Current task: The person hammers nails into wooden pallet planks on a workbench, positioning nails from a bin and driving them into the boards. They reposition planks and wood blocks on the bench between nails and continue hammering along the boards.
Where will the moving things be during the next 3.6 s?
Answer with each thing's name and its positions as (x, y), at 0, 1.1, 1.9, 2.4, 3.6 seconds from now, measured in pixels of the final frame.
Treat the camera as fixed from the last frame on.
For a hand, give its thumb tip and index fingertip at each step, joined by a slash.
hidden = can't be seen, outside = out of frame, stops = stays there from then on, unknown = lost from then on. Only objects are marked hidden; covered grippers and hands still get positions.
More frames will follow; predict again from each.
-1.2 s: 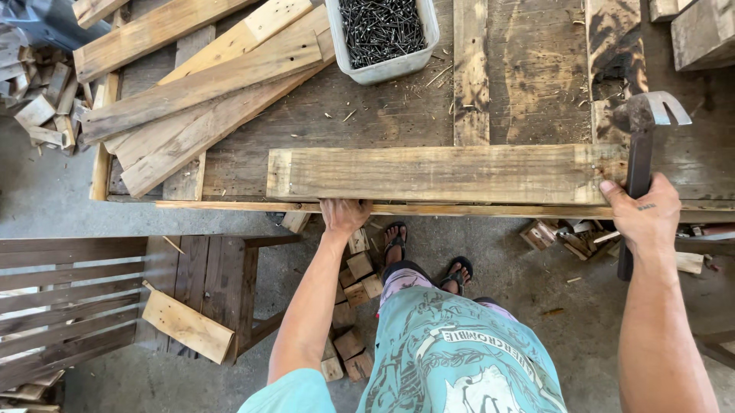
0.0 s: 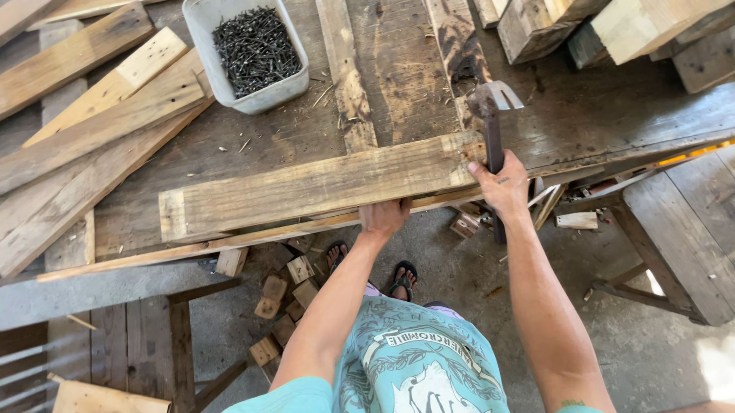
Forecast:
claw hammer with dark handle: (494, 143) (496, 143) (507, 148) (511, 158) (502, 154)
wide weathered plank with pale end: (324, 187) (330, 186) (337, 196) (354, 207) (337, 202)
left hand: (411, 198)/(403, 200) (362, 209)/(300, 211) (357, 240)/(300, 230) (258, 65)/(257, 55) (254, 71)/(251, 69)
right hand: (469, 162)/(486, 160) (470, 161)/(484, 160) (482, 173)/(495, 168) (486, 175)/(498, 172) (476, 165)/(493, 163)

